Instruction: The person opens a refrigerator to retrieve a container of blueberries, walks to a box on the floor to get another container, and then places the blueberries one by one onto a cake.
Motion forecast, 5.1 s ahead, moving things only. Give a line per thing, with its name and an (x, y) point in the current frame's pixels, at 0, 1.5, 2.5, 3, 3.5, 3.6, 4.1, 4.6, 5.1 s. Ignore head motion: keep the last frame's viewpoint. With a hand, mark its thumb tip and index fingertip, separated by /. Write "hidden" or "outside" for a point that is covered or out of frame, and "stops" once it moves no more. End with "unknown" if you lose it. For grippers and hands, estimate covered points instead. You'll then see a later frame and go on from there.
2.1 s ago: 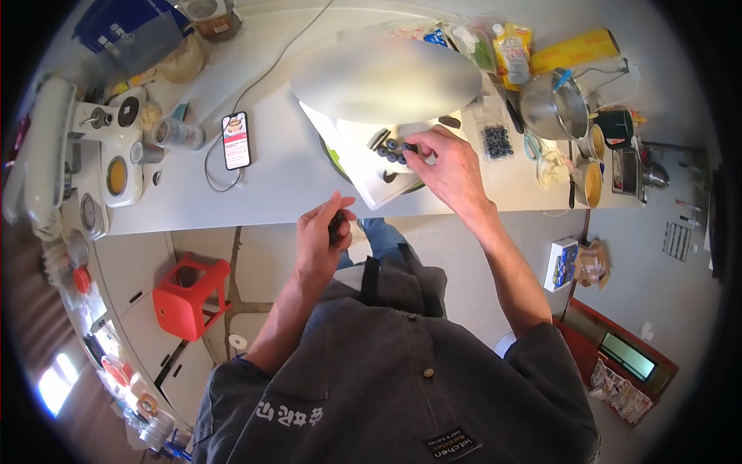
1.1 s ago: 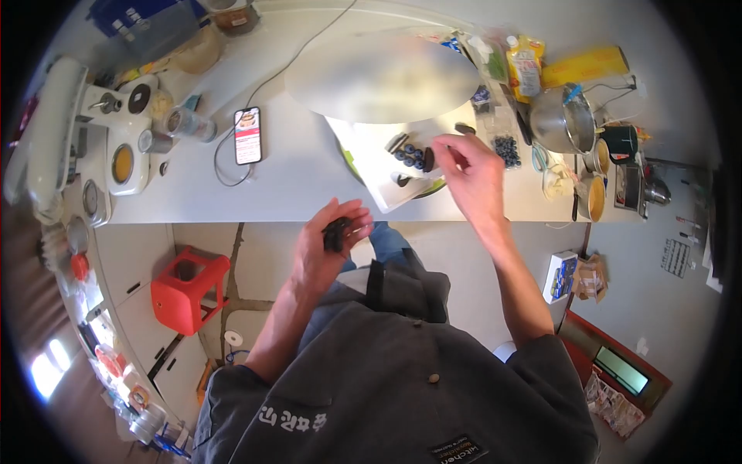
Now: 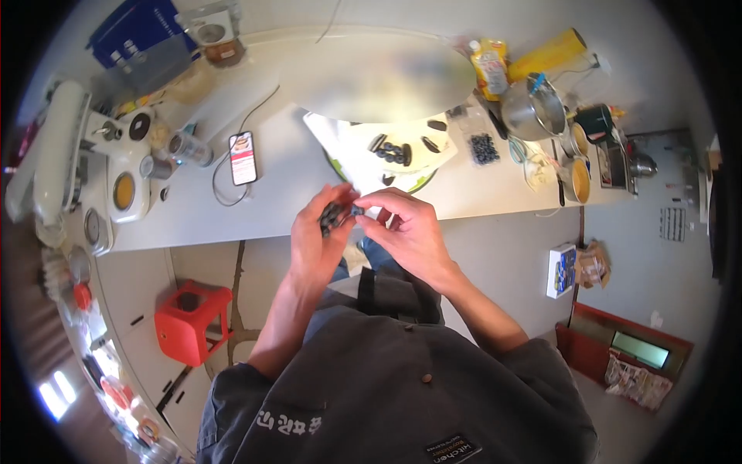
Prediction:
handful of blueberries: (333, 216) (375, 227) (384, 200) (379, 207) (367, 213) (369, 211) (383, 237) (408, 213) (389, 214)
blueberry: (357, 211) (418, 160) stops
blueberry: hidden hidden hidden hidden hidden hidden (402, 212) (427, 187) (425, 154)
left hand: (327, 189)/(350, 186) (383, 203)/(391, 205) (375, 169)/(406, 169) (367, 173)/(403, 171) (356, 175)/(396, 172) (357, 175)/(396, 173) (393, 209)/(402, 218) (418, 190)/(422, 194) (395, 191)/(405, 196)
right hand: (363, 222)/(361, 204) (426, 166)/(428, 159) (415, 193)/(413, 177) (405, 206)/(400, 189) (390, 217)/(385, 202) (389, 217)/(388, 202) (411, 220)/(412, 208) (435, 191)/(435, 180) (432, 162)/(432, 153)

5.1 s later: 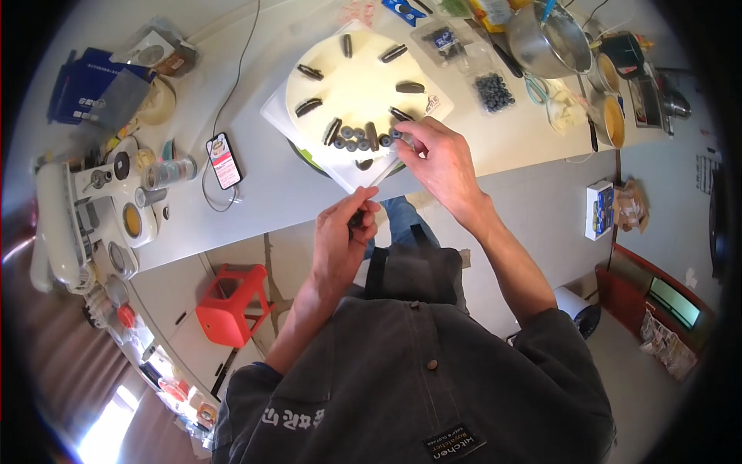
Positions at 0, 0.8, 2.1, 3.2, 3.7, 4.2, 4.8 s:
handful of blueberries: (356, 219) (340, 215) (342, 244) (370, 224) (367, 220) (361, 225) (348, 222)
left hand: (359, 191)/(376, 191) (318, 178)/(366, 169) (327, 205)/(366, 199) (368, 193)/(390, 199) (362, 193)/(386, 198) (354, 195)/(383, 200) (318, 186)/(372, 174)
right hand: (402, 145)/(402, 131) (399, 179)/(395, 168) (363, 235)/(353, 223) (414, 142)/(410, 129) (415, 136)/(405, 126) (414, 140)/(404, 130) (371, 223)/(358, 205)

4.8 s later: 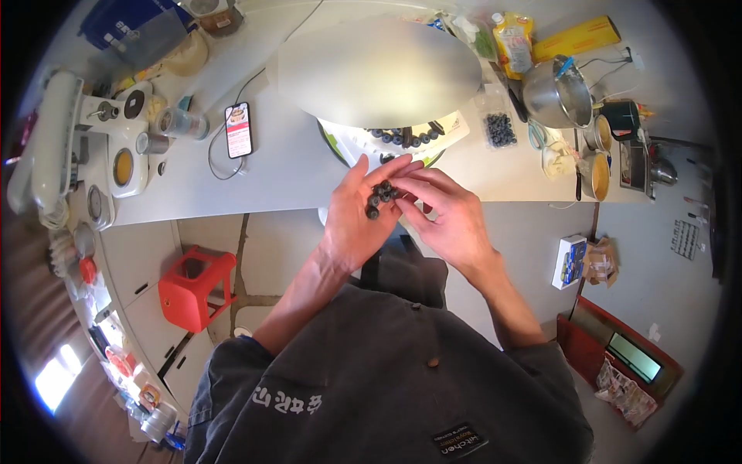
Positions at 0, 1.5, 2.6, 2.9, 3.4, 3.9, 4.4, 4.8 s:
handful of blueberries: (380, 198) (356, 220) (345, 192) (358, 177) (357, 194) (363, 199) (368, 203) (362, 206)
blueberry: hidden hidden hidden hidden (362, 200) (415, 168) (433, 118) (414, 127)
left hand: (362, 158)/(410, 161) (358, 198)/(373, 203) (320, 157)/(364, 154) (333, 139)/(382, 133) (353, 168)/(379, 158) (399, 173)/(411, 176) (370, 179)/(389, 186) (358, 180)/(381, 187)
right hand: (406, 200)/(401, 180) (428, 136)/(424, 127) (399, 176)/(395, 163) (380, 197)/(378, 173) (376, 207)/(376, 189) (418, 183)/(420, 167) (435, 133)/(431, 122) (436, 130)/(432, 125)

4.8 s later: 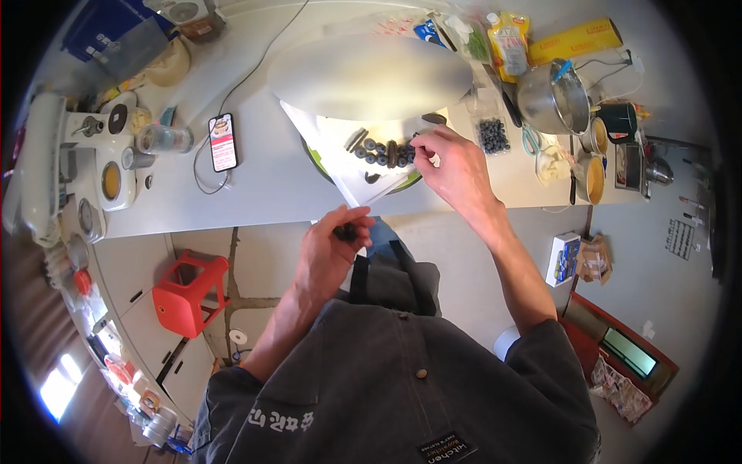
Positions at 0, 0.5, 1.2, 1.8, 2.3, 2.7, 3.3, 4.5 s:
handful of blueberries: (345, 232) (341, 208) (342, 229) (324, 246) (343, 230) (343, 226) (340, 242) (430, 239)
blueberry: hidden hidden (324, 286) (409, 166) (397, 143) (386, 155) (386, 155) hidden
white frosted cake with cookies on a square board: (383, 115) (383, 115) (383, 115) (383, 115) (383, 115) (382, 114) (386, 110) (335, 129)
left hand: (340, 206)/(365, 211) (310, 174)/(365, 168) (308, 189)/(369, 179) (322, 225)/(340, 225) (335, 210)/(352, 210) (333, 204)/(347, 207) (339, 224)/(354, 224) (431, 227)/(431, 222)
right hand: (423, 151)/(419, 145) (382, 216)/(378, 194) (353, 245)/(348, 226) (419, 161)/(423, 147) (414, 142)/(415, 138) (416, 145)/(409, 138) (384, 261)/(380, 254) (490, 145)/(493, 137)

